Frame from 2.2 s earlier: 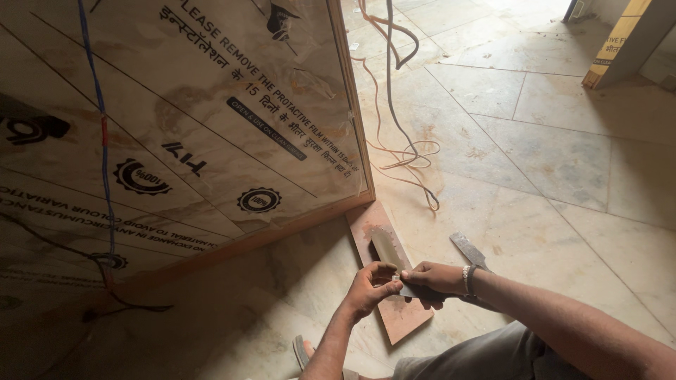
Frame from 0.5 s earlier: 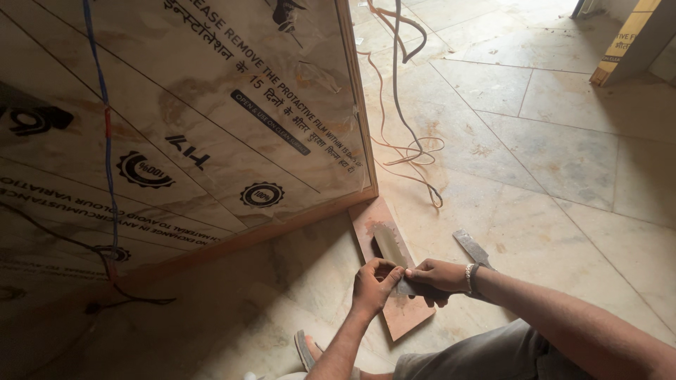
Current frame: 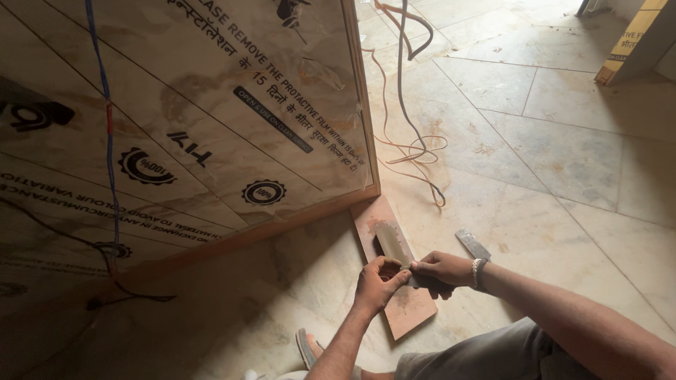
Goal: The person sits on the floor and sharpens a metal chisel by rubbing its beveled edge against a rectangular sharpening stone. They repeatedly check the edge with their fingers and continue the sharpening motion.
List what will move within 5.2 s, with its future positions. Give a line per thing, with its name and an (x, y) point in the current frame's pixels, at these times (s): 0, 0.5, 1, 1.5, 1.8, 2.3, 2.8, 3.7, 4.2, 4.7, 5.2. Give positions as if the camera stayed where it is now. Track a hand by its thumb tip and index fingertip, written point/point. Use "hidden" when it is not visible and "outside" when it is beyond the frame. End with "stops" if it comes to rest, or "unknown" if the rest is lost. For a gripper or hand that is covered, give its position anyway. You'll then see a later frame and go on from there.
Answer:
wide chisel with brown wooden handle: (437, 285) (435, 292) (435, 288) (433, 290) (436, 286) (433, 285) (441, 271) (423, 275) (419, 279) (421, 269) (424, 264)
left hand: (408, 275)/(400, 267) (410, 279)/(402, 266) (412, 278)/(403, 265) (408, 276)/(398, 263) (412, 279)/(402, 265) (405, 266)/(396, 260) (380, 255)/(376, 262) (393, 260)/(392, 266) (389, 259)/(389, 262) (387, 259)/(387, 257) (400, 266)/(390, 247)
right hand: (412, 262)/(419, 286) (408, 262)/(418, 298) (412, 256)/(419, 292) (406, 264)/(419, 298) (412, 256)/(421, 289) (410, 260)/(421, 293) (415, 231)/(412, 272) (399, 248)/(407, 282) (395, 254)/(409, 284) (404, 241)/(408, 271) (423, 224)/(405, 256)

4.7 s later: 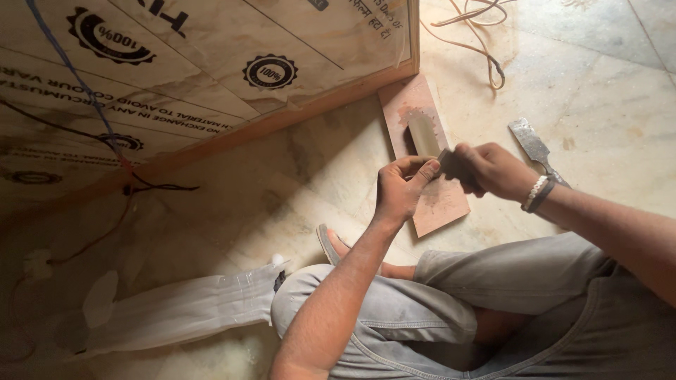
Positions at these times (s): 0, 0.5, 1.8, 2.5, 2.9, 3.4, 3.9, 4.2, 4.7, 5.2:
wide chisel with brown wooden handle: (475, 179) (482, 173) (457, 183) (453, 181) (453, 180) (446, 179) (443, 181) (443, 183) (442, 184) (465, 174)
left hand: (436, 165)/(436, 162) (450, 171)/(441, 149) (438, 167)/(429, 147) (428, 172)/(423, 142) (420, 169)/(414, 154) (411, 156)/(406, 171) (402, 153)/(406, 168) (410, 164)/(406, 176) (402, 161)/(399, 178) (425, 185)/(414, 167)
right hand: (461, 144)/(459, 180) (491, 124)/(459, 163) (444, 151)/(448, 181) (441, 156)/(442, 182) (438, 160)/(438, 175) (429, 191)/(435, 174) (424, 194)/(417, 163) (423, 194)/(418, 161) (425, 196)/(418, 159) (444, 156)/(446, 174)

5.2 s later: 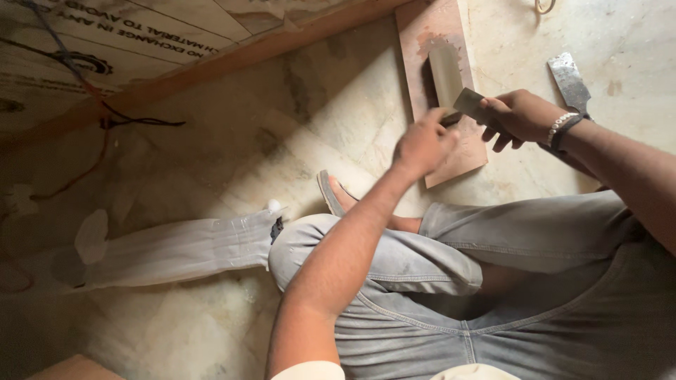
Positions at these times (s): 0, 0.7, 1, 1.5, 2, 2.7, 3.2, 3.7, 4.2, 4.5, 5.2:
wide chisel with brown wooden handle: (505, 123) (495, 116) (489, 108) (508, 78) (516, 76) (517, 72) (518, 46) (518, 54) (526, 49) (533, 92) (519, 154)
left hand: (455, 135)/(445, 112) (453, 160)/(452, 103) (454, 161)/(450, 105) (445, 141)/(449, 86) (460, 149)/(446, 93) (476, 150)/(447, 101) (478, 127)/(448, 82) (487, 116)/(444, 75) (494, 89)/(453, 46) (468, 111)/(439, 67) (470, 143)/(477, 121)
right hand: (484, 101)/(480, 122) (475, 99)/(477, 98) (470, 121)/(462, 102) (465, 90)/(459, 83) (470, 94)/(456, 83) (467, 95)/(453, 82) (468, 74)/(453, 59) (467, 81)/(458, 70) (469, 65)/(460, 42) (495, 85)/(485, 86) (485, 123)/(476, 158)

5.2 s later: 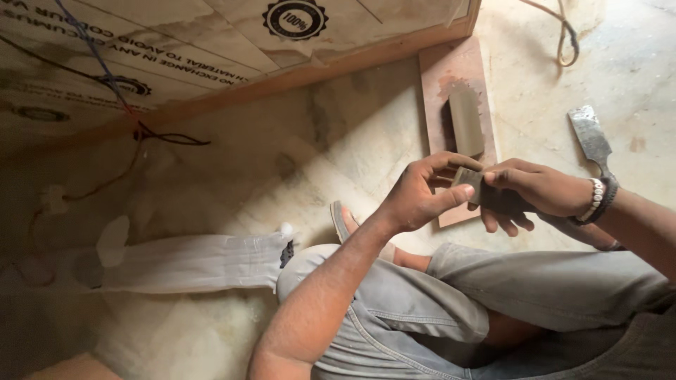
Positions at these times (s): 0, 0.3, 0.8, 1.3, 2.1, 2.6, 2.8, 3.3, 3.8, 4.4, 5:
wide chisel with brown wooden handle: (523, 205) (519, 207) (516, 208) (520, 203) (523, 184) (517, 192) (511, 198) (518, 194) (524, 190) (528, 186) (517, 182)
left hand: (470, 194)/(480, 171) (466, 185)/(472, 173) (463, 173)/(463, 177) (464, 172)/(461, 176) (453, 163)/(449, 176) (467, 169)/(459, 172) (468, 164)/(458, 168) (471, 154)/(463, 160) (472, 158)/(469, 158) (474, 171)/(480, 156) (470, 165)/(479, 138)
right hand: (489, 171)/(479, 205) (487, 177)/(481, 209) (484, 180)/(480, 211) (489, 173)/(488, 208) (507, 151)/(493, 181) (493, 163)/(482, 196) (487, 169)/(483, 202) (496, 164)/(496, 201) (502, 161)/(496, 194) (508, 153)/(501, 187) (505, 147)/(486, 176)

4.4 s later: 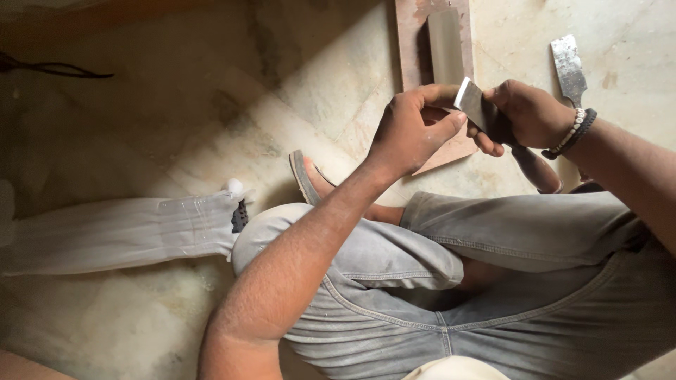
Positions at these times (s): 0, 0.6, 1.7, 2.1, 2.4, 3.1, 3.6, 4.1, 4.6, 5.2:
wide chisel with brown wooden handle: (505, 132) (499, 128) (494, 131) (494, 123) (512, 112) (573, 101) (569, 99) (553, 86) (527, 89) (517, 110)
rectangular sharpening stone: (446, 50) (446, 50) (446, 50) (446, 50) (404, 90) (424, 65) (434, 72) (453, 64) (451, 65) (443, 74)
left hand: (461, 116)/(466, 97) (458, 108)/(468, 74) (447, 105)/(448, 93) (439, 119)/(429, 96) (421, 117)/(393, 92) (426, 67)/(425, 74) (445, 93)/(429, 71) (466, 93)/(439, 65) (474, 90)/(438, 69) (435, 70)/(417, 70)
right hand: (490, 93)/(476, 133) (491, 86)/(465, 121) (481, 92)/(456, 122) (476, 88)/(454, 116) (465, 95)/(455, 88) (521, 85)/(516, 64) (526, 94)/(516, 81) (540, 65)/(526, 86) (509, 67)/(508, 79) (463, 84)/(477, 87)

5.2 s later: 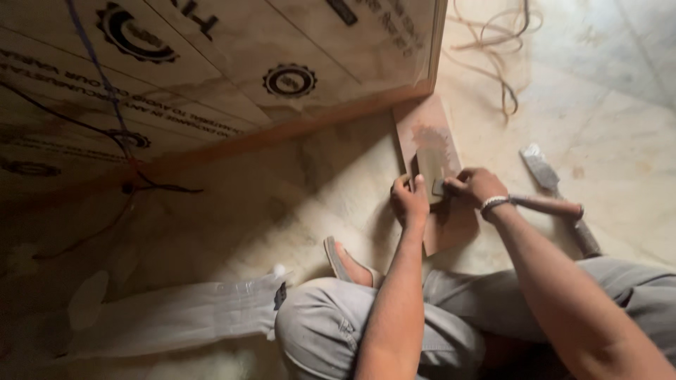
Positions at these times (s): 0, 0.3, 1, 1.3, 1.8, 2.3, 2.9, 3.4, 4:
wide chisel with brown wooden handle: (494, 198) (498, 197) (486, 202) (487, 202) (491, 203) (487, 202) (484, 200) (480, 203) (487, 197)
rectangular sharpening stone: (429, 177) (430, 170) (433, 164) (434, 164) (433, 169) (431, 171) (428, 172) (421, 168) (427, 161)
reddish wooden board: (435, 175) (435, 175) (435, 175) (435, 175) (435, 175) (435, 175) (426, 180) (422, 182) (422, 176)
left hand: (420, 175)/(408, 176) (433, 179)/(412, 176) (454, 200)/(412, 172) (453, 198)/(410, 169) (448, 193)/(420, 179) (449, 194)/(422, 184) (445, 199)/(403, 175) (436, 201)/(409, 175) (440, 192)/(417, 176)
right hand: (444, 183)/(458, 185) (443, 182)/(456, 186) (444, 177)/(456, 182) (443, 178)/(450, 190) (453, 167)/(463, 178) (449, 171)/(459, 183) (443, 173)/(451, 181) (436, 178)/(443, 181) (437, 187)/(444, 169)

